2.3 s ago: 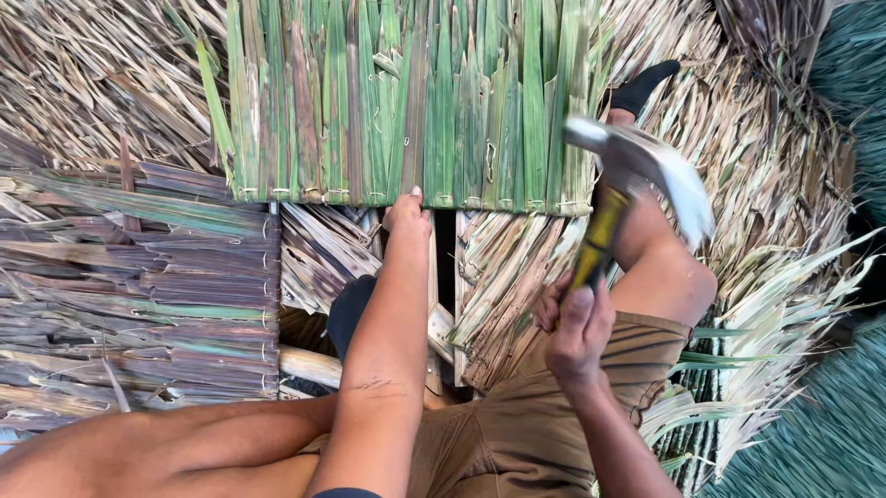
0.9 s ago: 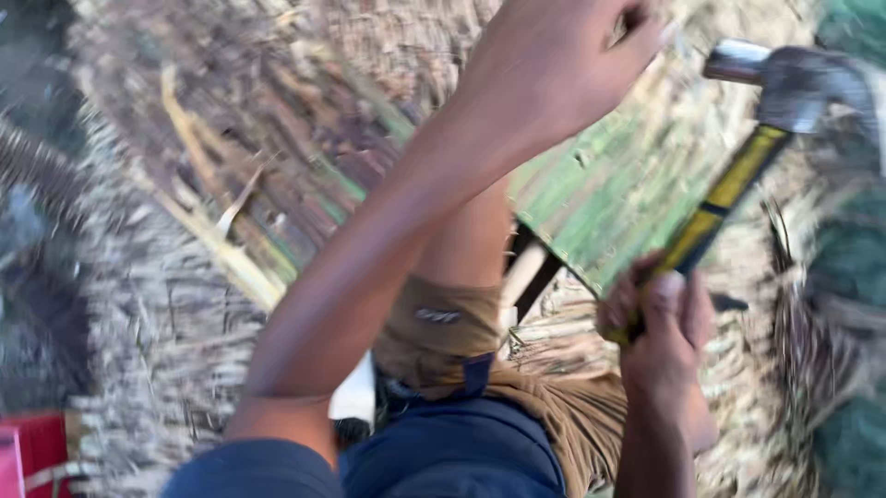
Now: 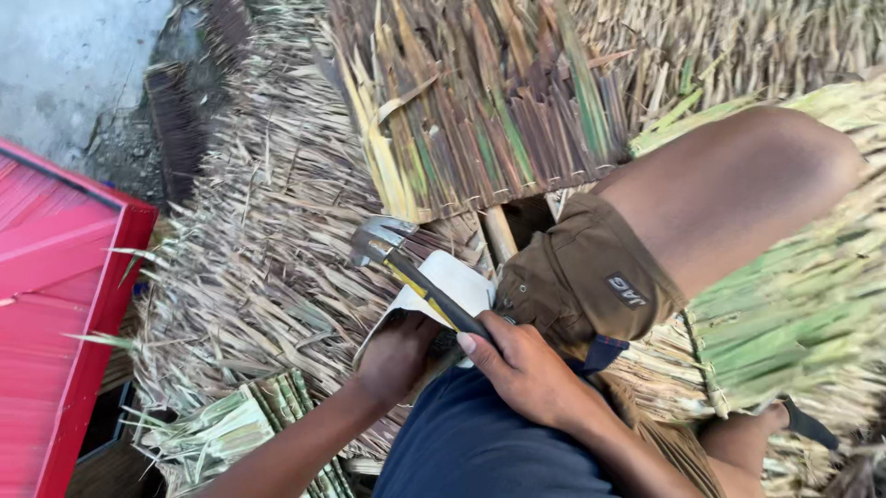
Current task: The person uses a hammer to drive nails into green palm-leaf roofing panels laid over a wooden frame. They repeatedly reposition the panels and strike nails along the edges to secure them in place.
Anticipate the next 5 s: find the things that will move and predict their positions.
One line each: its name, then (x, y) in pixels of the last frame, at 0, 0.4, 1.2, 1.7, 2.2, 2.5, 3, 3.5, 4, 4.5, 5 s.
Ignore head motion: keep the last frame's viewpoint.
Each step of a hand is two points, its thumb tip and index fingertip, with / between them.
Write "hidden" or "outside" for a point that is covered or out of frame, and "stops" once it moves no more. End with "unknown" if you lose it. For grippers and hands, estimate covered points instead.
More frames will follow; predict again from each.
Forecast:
claw hammer with yellow and black handle: (415, 279) (420, 283) (795, 303) (696, 328) (703, 314) (699, 323) (708, 317) (739, 289) (759, 321) outside (645, 190)
left hand: (432, 351)/(435, 322) (425, 354)/(419, 351) (646, 214)/(653, 209) (675, 284)/(679, 284) (682, 279)/(683, 279) (650, 245)/(645, 237) (630, 230)/(627, 220) (630, 221)/(626, 212) (621, 224)/(612, 218) (700, 161)/(709, 163) (516, 303)/(505, 294)
right hand: (461, 332)/(478, 342) (468, 340)/(482, 350) (780, 375)/(749, 383) (682, 363)/(664, 376) (693, 341)/(674, 358) (683, 352)/(663, 368) (694, 350)/(675, 364) (735, 321)/(711, 336) (728, 346)/(702, 356) (841, 383)/(808, 372) (669, 278)/(647, 289)

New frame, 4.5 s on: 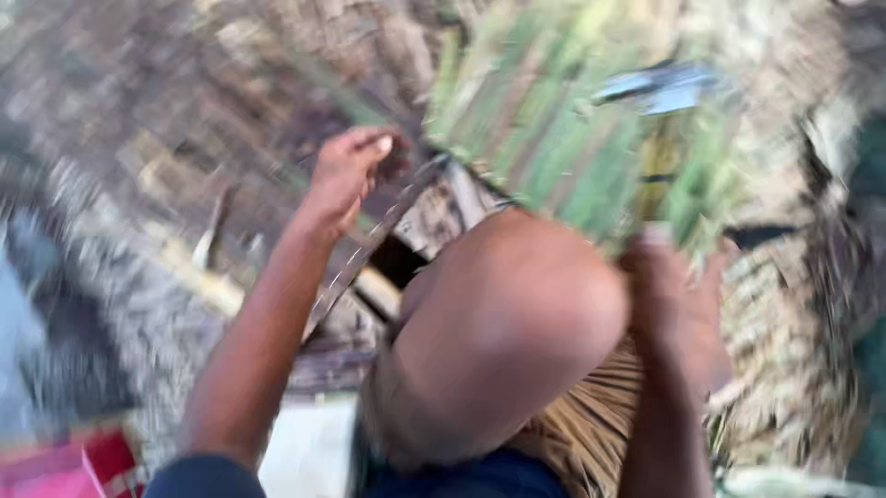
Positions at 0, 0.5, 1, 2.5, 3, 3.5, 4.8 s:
claw hammer with yellow and black handle: (659, 152) (283, 296) (178, 405) outside (808, 269) (501, 283) (615, 265)
green palm-leaf panel with brown streaks: hidden hidden hidden outside (782, 222) (559, 202) (594, 201)
left hand: (384, 147)/(397, 139) (312, 442)/(302, 434) (292, 438)/(297, 426) outside (672, 282)/(679, 280) (438, 294)/(440, 288) (490, 241)/(488, 232)
right hand: (653, 255)/(623, 264) (369, 377)/(370, 388) (253, 445)/(294, 453) outside (789, 359)/(812, 346) (521, 327)/(520, 305) (591, 308)/(594, 297)

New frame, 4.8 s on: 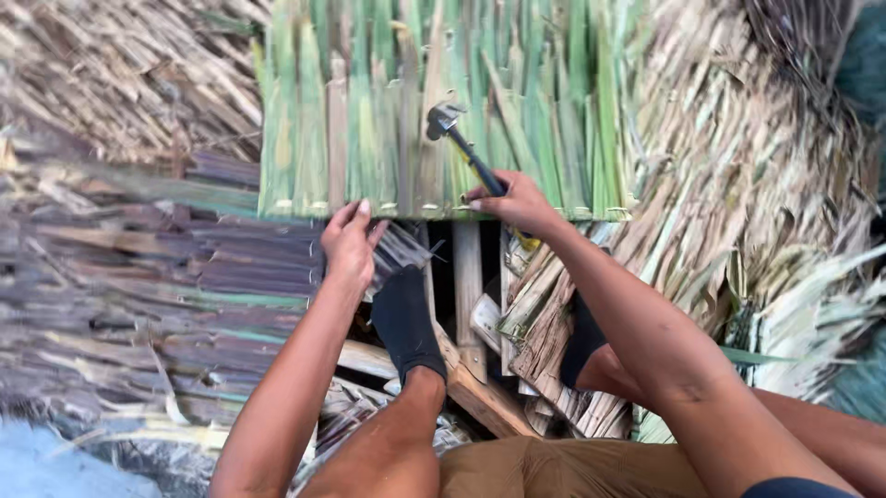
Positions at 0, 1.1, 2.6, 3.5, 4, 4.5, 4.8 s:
claw hammer with yellow and black handle: (468, 155) (499, 156) (530, 203) (530, 200) (550, 157) (543, 191) (545, 176)
green palm-leaf panel with brown streaks: (443, 111) (425, 108) (422, 102) (422, 106) (429, 101) (436, 97) (433, 92)
left hand: (362, 206)/(359, 200) (474, 187)/(475, 180) (453, 208)/(450, 205) (444, 201)/(450, 217) stops
right hand: (473, 204)/(473, 193) (504, 191)/(524, 186) (536, 238)/(545, 252) (543, 230)/(549, 252) (550, 216)/(550, 231) (546, 237)/(546, 238) (550, 219)/(550, 238)

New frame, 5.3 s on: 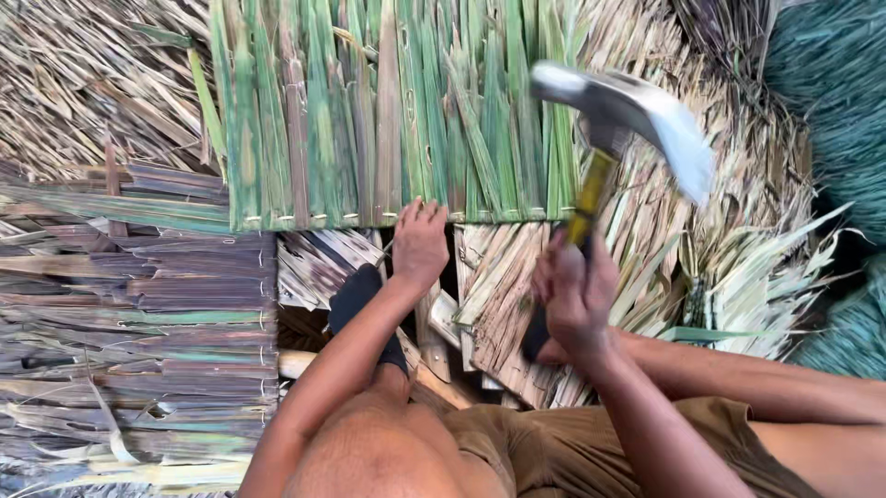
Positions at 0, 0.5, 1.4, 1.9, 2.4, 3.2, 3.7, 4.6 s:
claw hammer with yellow and black handle: (598, 173) (495, 235) outside outside outside (466, 305) (447, 305) (479, 280)
left hand: (437, 238)/(440, 218) (437, 248)/(446, 215) outside outside outside (409, 284)/(407, 276) (416, 282)/(418, 280) (345, 259)/(340, 261)
right hand: (556, 266)/(544, 265) (508, 263)/(519, 264) outside outside outside (488, 338)/(506, 341) (481, 342)/(497, 347) (503, 317)/(510, 334)

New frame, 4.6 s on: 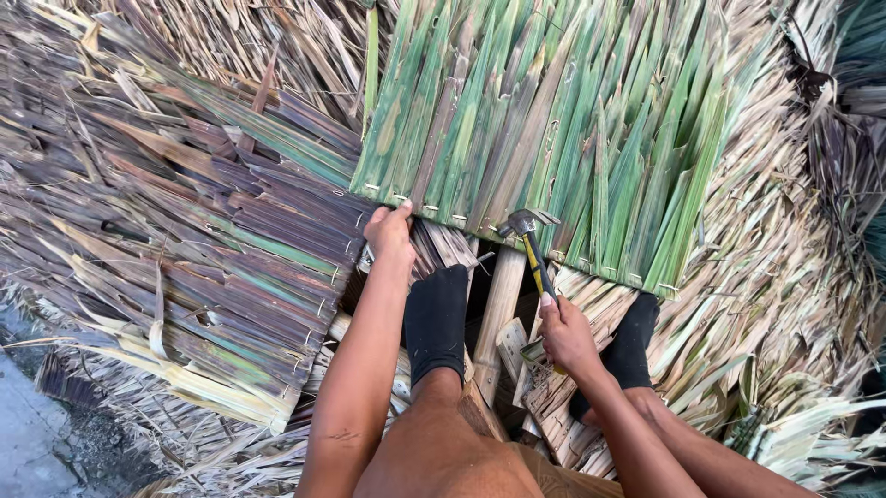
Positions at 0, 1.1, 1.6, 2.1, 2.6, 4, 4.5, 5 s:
claw hammer with yellow and black handle: (534, 256) (561, 243) (531, 210) (555, 180) (591, 133) (485, 254) (486, 244) (575, 293)
left hand: (408, 199)/(401, 202) (409, 200)/(395, 192) (418, 200)/(416, 202) (506, 124)/(508, 111) (378, 158)/(387, 145) (424, 306)/(405, 251) (426, 296)/(410, 246) (433, 293)/(416, 253)
right hand: (545, 298)/(544, 318) (546, 284)/(547, 296) (549, 247)/(564, 263) unknown

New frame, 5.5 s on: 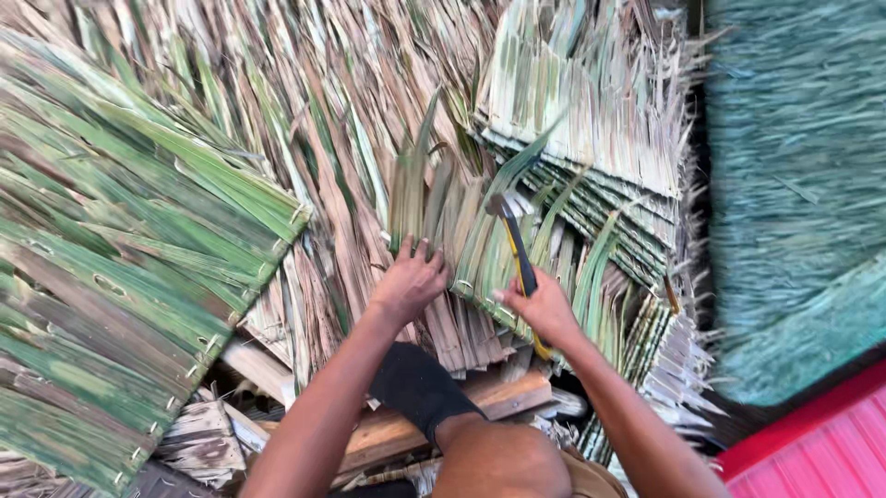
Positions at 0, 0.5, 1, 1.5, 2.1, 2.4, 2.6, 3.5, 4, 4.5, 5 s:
claw hammer with yellow and black handle: (519, 256) (346, 153) outside outside outside outside outside (12, 258) outside outside (23, 343)
green palm-leaf panel with yellowish leaves: (498, 249) (87, 175) outside outside outside outside outside outside (34, 451) (39, 473) (53, 478)
left hand: (429, 276)/(442, 260) outside outside outside outside outside outside outside (122, 491)/(115, 491) outside/(104, 496) (116, 495)/(123, 487)
right hand: (491, 295)/(510, 285) (383, 222)/(400, 190) outside outside outside outside outside (65, 252)/(44, 235) (25, 248)/(22, 238) (13, 355)/(55, 336) (52, 344)/(72, 324)

